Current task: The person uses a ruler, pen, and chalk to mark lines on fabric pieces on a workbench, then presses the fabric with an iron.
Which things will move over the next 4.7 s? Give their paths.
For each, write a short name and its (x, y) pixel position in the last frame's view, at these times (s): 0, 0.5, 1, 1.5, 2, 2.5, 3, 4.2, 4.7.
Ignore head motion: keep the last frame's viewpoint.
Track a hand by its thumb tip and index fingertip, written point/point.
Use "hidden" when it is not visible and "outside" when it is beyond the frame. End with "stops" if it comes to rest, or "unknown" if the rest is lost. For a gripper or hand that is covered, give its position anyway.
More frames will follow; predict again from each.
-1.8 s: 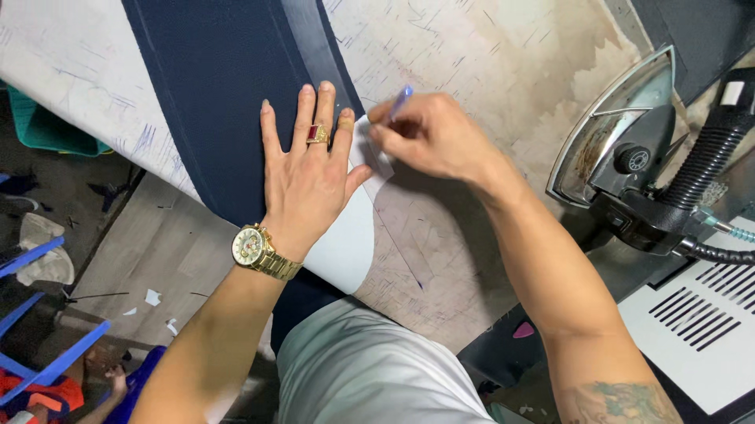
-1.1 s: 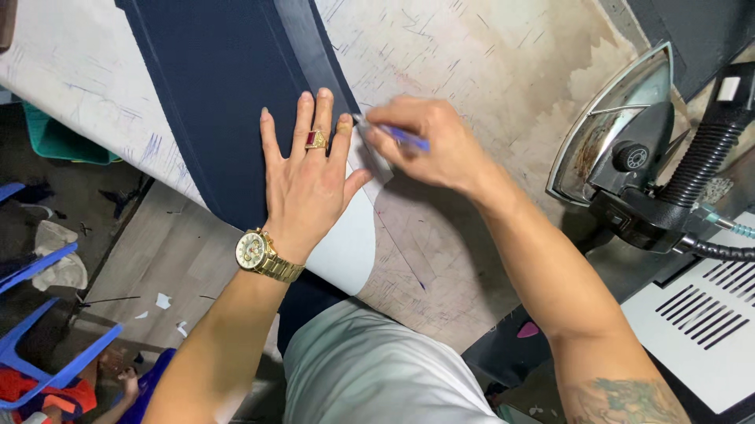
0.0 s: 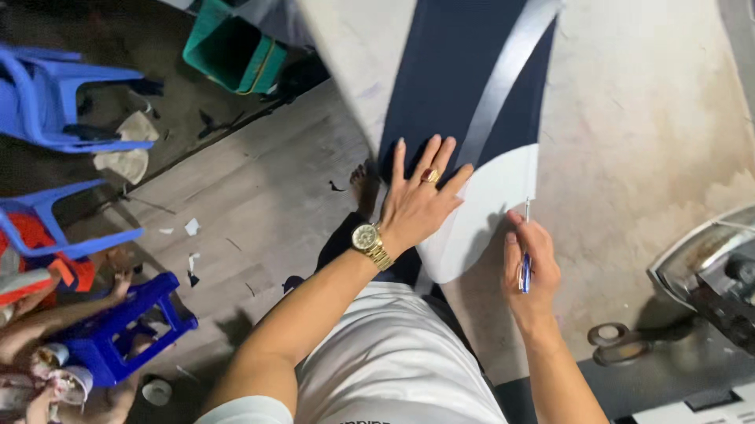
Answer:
navy and white fabric sleeve piece: (478, 53) (478, 53) (478, 53) (478, 53) (483, 68) (535, 43) (548, 78) (544, 125) (544, 125)
long translucent curved ruler: (498, 88) (460, 89) (466, 81) (458, 83) (417, 29) outside (462, 97) (442, 161) (440, 143)
blue ballpoint pen: (525, 247) (489, 243) (514, 255) (514, 258) (500, 99) (546, 112) (502, 218) (506, 271) (491, 249)
left hand: (462, 199)/(466, 166) (399, 172)/(394, 147) (394, 175)/(379, 152) (381, 185)/(374, 176) (350, 160)/(350, 150) (321, 105)/(319, 90) (438, 206)/(437, 211) (439, 260)/(438, 261) (448, 257)/(447, 259)
right hand: (513, 232)/(514, 220) (472, 234)/(479, 219) (501, 243)/(511, 234) (501, 245)/(511, 235) (484, 97)/(508, 76) (515, 104)/(543, 83) (478, 213)/(499, 196) (488, 258)/(493, 251) (470, 249)/(480, 237)

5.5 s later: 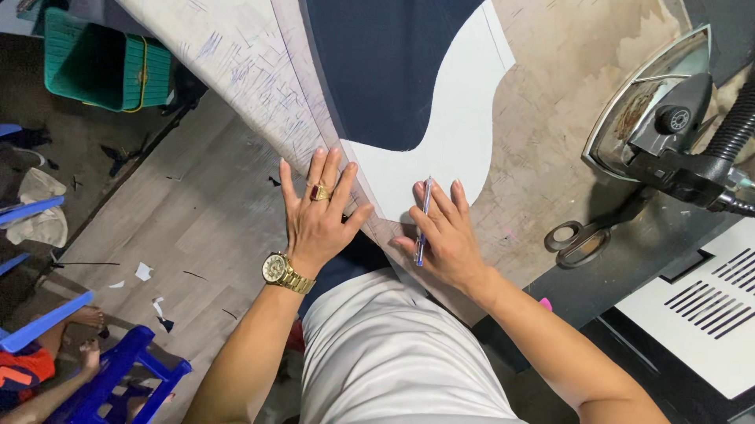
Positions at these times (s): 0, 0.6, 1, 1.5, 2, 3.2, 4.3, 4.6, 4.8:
long translucent curved ruler: (319, 100) (320, 98) (320, 98) (319, 98) hidden (320, 68) (328, 113) (332, 120) (332, 120)
blue ballpoint pen: (423, 223) (425, 222) (424, 222) (425, 222) (425, 222) (491, 345) (428, 220) stops
left hand: (373, 201)/(355, 163) (312, 166)/(257, 127) (308, 153)/(292, 119) (363, 178)/(341, 124) unknown
right hand: (392, 237)/(406, 209) (392, 239)/(409, 211) (391, 238)/(408, 210) (392, 240)/(409, 213) (392, 239)/(409, 213) (464, 334)/(469, 327) (395, 248)/(411, 210) stops

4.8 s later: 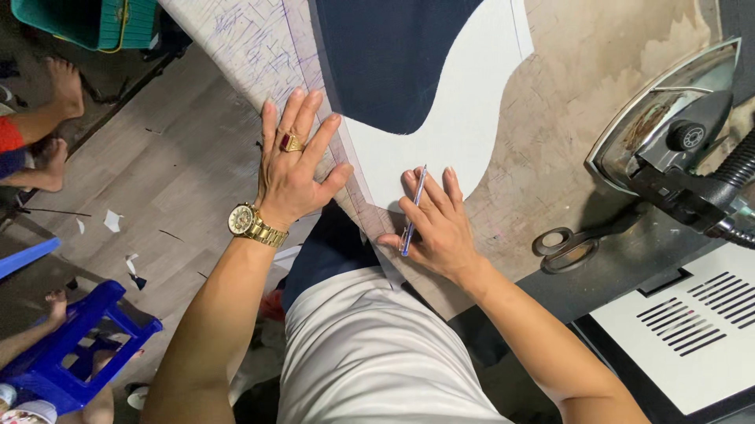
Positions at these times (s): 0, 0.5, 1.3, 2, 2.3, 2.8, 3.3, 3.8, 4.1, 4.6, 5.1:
left hand: (353, 162)/(339, 115) (354, 163)/(338, 114) (354, 174)/(342, 130) stops

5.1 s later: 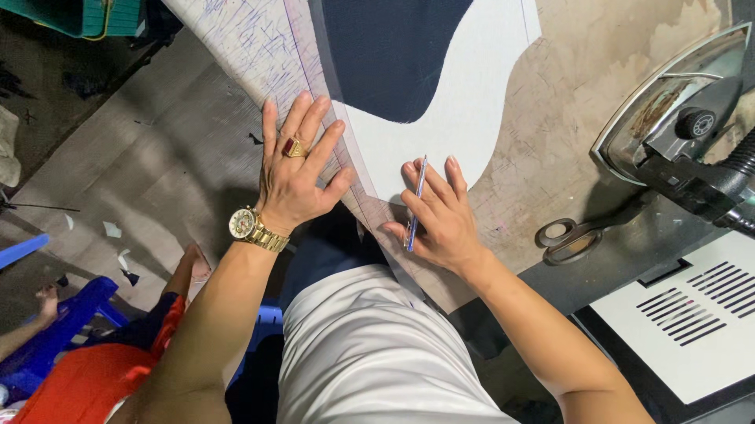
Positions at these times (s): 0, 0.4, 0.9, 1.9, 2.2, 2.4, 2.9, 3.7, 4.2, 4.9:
blue ballpoint pen: (418, 205) (417, 204) (417, 204) (417, 204) (415, 205) (418, 208) (392, 120) (392, 147) (405, 193) (387, 117)
left hand: (353, 165)/(345, 122) (353, 165)/(345, 121) (354, 166)/(345, 122) (352, 166)/(344, 122) (361, 171)/(346, 124) (369, 176)/(343, 123) (364, 179)/(340, 122) stops

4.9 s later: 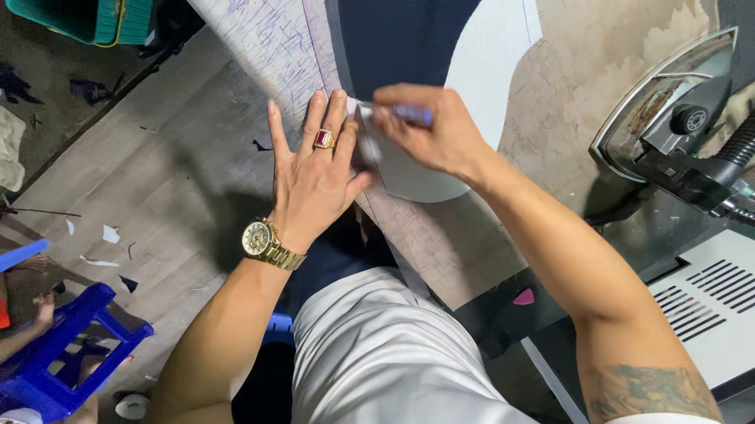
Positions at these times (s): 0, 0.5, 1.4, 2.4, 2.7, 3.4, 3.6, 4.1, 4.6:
long translucent curved ruler: (334, 73) (317, 61) (216, 58) outside hidden hidden hidden hidden hidden
blue ballpoint pen: (398, 112) (496, 236) (508, 218) (501, 217) (486, 243) (510, 239) (528, 219) (541, 212) (534, 196)
straight clear ruler: hidden hidden hidden outside outside outside outside (447, 128) (442, 132)
left hand: (374, 177)/(352, 120) (372, 172)/(342, 133) (276, 146)/(248, 116) outside outside unknown
right hand: (382, 124)/(381, 128) (476, 239)/(481, 252) (485, 219)/(496, 232) (487, 227)/(491, 226) (468, 254)/(472, 252) (487, 236)/(497, 236) (497, 215)/(503, 215) (504, 206)/(508, 197) (499, 191)/(493, 185)

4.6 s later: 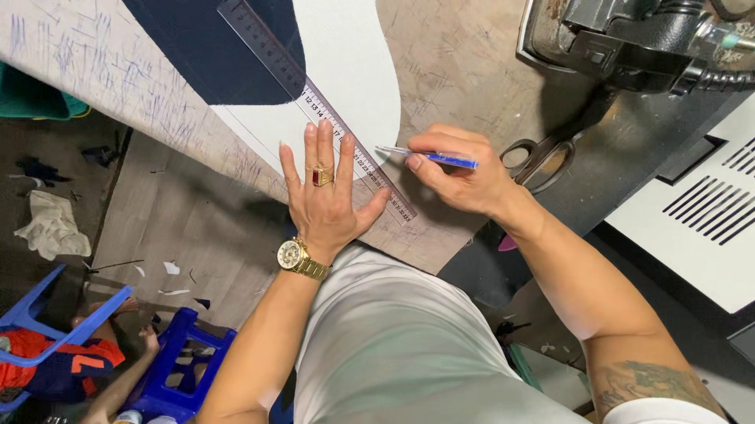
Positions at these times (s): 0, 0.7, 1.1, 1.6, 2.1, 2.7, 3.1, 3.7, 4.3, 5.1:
navy and white fabric sleeve piece: (206, 9) (206, 9) (206, 9) (206, 9) (206, 9) outside outside outside stops
blue ballpoint pen: (428, 155) (407, 180) (410, 176) (390, 156) (463, 189) (455, 193) (455, 193) (455, 193) hidden hidden
straight clear ruler: (319, 112) (313, 106) (313, 106) (313, 106) (312, 121) (382, 152) (361, 73) outside outside outside
pink triangular tailor's chalk: (507, 243) (507, 243) (507, 243) (507, 243) (507, 243) (510, 241) (509, 246) (324, 5) outside outside
left hand: (390, 187)/(350, 134) (386, 183)/(351, 132) (384, 183)/(350, 132) (383, 184)/(348, 133) (369, 191)/(348, 148) (321, 191)/(290, 165) (285, 142)/(285, 135) (238, 30)/(229, 31) (259, 15)/outside (259, 18)/outside
right hand: (412, 153)/(404, 148) (386, 183)/(380, 175) (391, 185)/(385, 179) (377, 167)/(381, 165) (433, 187)/(453, 191) (502, 246)/(521, 227) (495, 248)/(496, 253) (340, 27)/(330, 16) outside outside

